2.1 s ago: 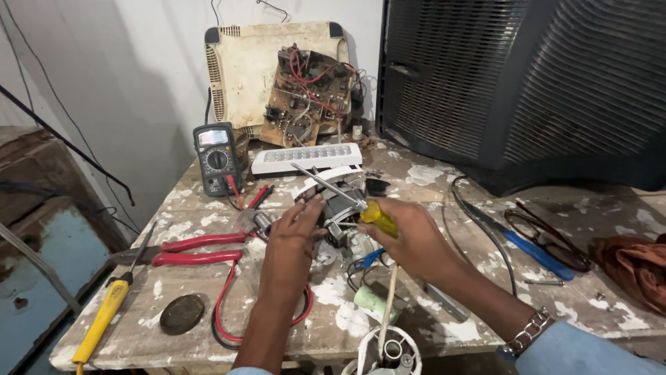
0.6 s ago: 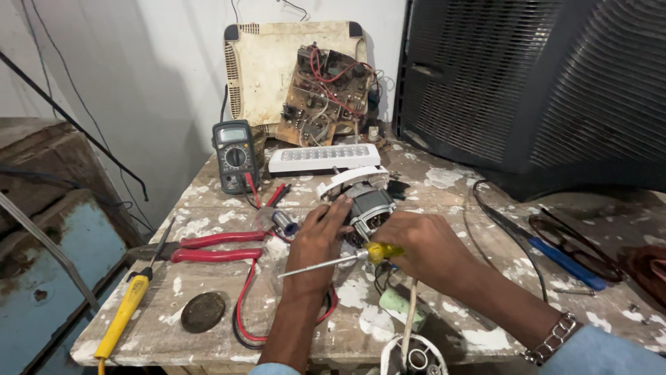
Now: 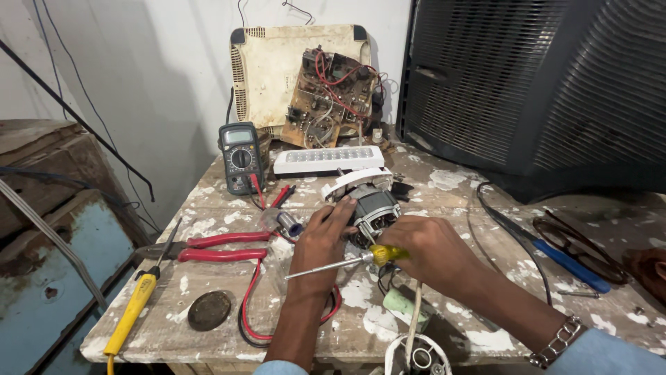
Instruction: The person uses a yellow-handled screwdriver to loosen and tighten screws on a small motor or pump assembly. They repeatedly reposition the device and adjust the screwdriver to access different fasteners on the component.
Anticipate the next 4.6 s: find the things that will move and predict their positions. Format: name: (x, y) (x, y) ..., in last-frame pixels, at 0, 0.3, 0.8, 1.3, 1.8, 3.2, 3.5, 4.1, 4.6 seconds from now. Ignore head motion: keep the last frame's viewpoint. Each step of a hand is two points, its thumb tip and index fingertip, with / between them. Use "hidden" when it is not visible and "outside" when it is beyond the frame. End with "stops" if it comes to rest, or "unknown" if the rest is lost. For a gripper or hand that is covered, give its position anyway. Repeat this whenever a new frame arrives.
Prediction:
yellow-handled screwdriver: (371, 255) (369, 251) (367, 238) (365, 220) (377, 213) (377, 220) (377, 219) (375, 219) (373, 214)
left hand: (337, 234)/(352, 201) (351, 231)/(352, 201) (352, 244)/(349, 201) (365, 245)/(346, 199) (373, 248)/(351, 202) (367, 253)/(352, 202) (366, 247)/(351, 207) (361, 240)/(350, 205) (362, 240)/(350, 205)
right hand: (396, 256)/(381, 244) (393, 254)/(380, 241) (379, 247)/(376, 231) (381, 243)/(369, 210) (386, 250)/(379, 210) (385, 250)/(371, 207) (383, 242)/(371, 208) (376, 242)/(370, 208) (372, 237)/(372, 205)

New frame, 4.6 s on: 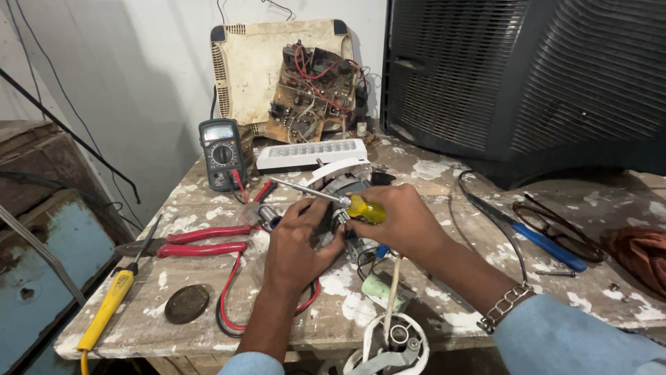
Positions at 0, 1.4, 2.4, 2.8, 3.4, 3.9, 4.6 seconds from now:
yellow-handled screwdriver: (351, 204) (402, 230) (394, 254) (394, 251) (384, 260) (379, 264) (370, 272)
right hand: (351, 227)/(350, 195) (420, 257)/(412, 222) (416, 305)/(400, 255) (409, 302)/(395, 255) (428, 328)/(397, 278) (396, 316)/(411, 273) (379, 339)/(389, 289)

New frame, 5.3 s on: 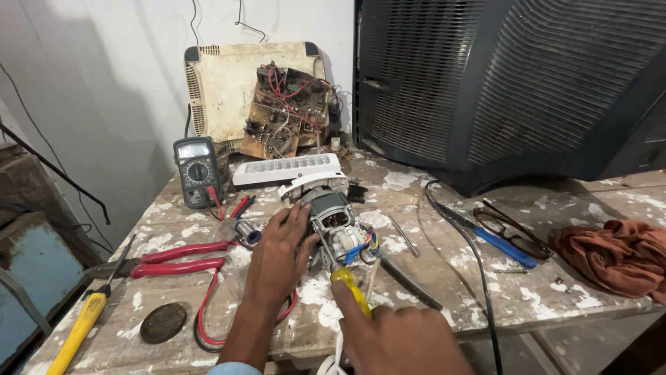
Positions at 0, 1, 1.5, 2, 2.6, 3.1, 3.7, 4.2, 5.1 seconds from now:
left hand: (314, 237)/(306, 204) (312, 237)/(306, 203) (315, 239)/(306, 210) (313, 239)/(311, 215) (317, 239)/(308, 203) (315, 236)/(308, 205) (312, 237)/(307, 208) (316, 252)/(302, 216) (319, 259)/(315, 232)
right hand: (352, 336)/(344, 285) (367, 304)/(370, 288) (341, 315)/(373, 307) (339, 317)/(336, 285) (342, 313)/(332, 280) (347, 324)/(347, 288) (343, 316)/(366, 287) (355, 297)/(360, 274) (347, 304)/(352, 281)

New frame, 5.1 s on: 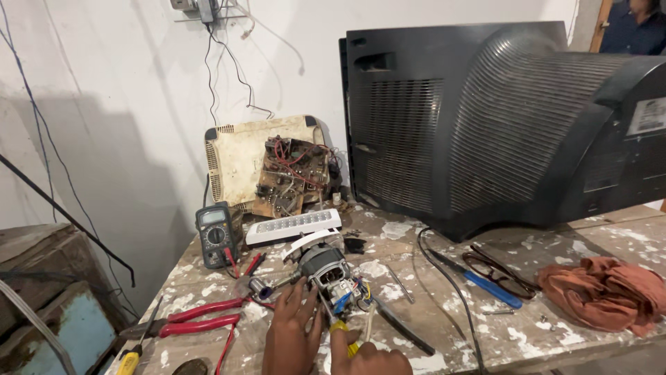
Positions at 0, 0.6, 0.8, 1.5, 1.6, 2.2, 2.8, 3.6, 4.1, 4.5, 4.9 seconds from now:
left hand: (320, 312)/(315, 287) (325, 310)/(318, 292) (323, 313)/(319, 293) (324, 325)/(329, 299) (321, 327)/(328, 298) (324, 329)/(330, 302) (322, 324)/(325, 297) (320, 329)/(327, 298) (328, 322)/(327, 296) (319, 326)/(325, 295) (322, 326)/(327, 298)
right hand: (347, 353)/(350, 331) (343, 365)/(333, 338) (347, 372)/(339, 355) (355, 366)/(373, 344) (359, 368)/(372, 335) (357, 361)/(364, 333) (355, 371)/(357, 343) outside/(347, 366) outside outside/(337, 353) outside/(340, 351)

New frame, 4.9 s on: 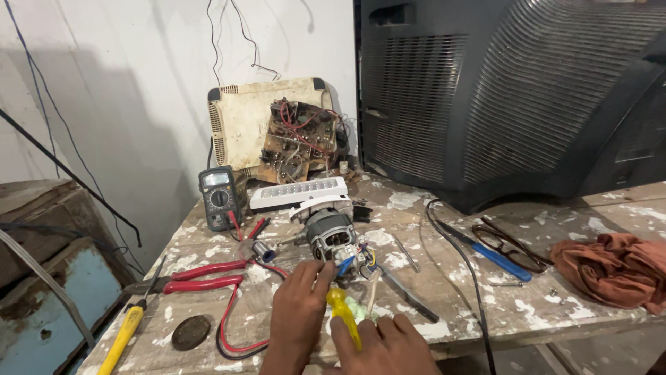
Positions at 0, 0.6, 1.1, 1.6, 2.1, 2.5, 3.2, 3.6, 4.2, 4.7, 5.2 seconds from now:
right hand: (340, 352)/(341, 314) (351, 350)/(359, 326) (344, 359)/(347, 322) (332, 363)/(333, 324) (338, 346)/(346, 321) (329, 353)/(344, 330) (345, 357)/(344, 320) (339, 357)/(355, 332) (331, 369)/(340, 323) (332, 354)/(338, 317) (326, 366)/(355, 338)

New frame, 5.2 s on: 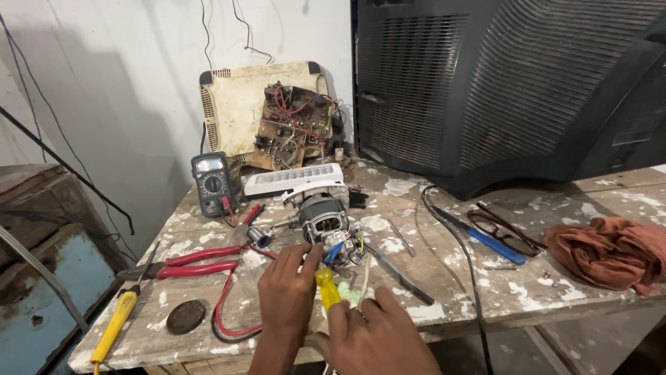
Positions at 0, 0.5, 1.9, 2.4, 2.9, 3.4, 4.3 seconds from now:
right hand: (322, 347)/(351, 320) (322, 347)/(349, 317) (326, 339)/(333, 322) (327, 337)/(340, 303) (332, 337)/(335, 313) (331, 347)/(330, 329) (326, 330)/(351, 309)

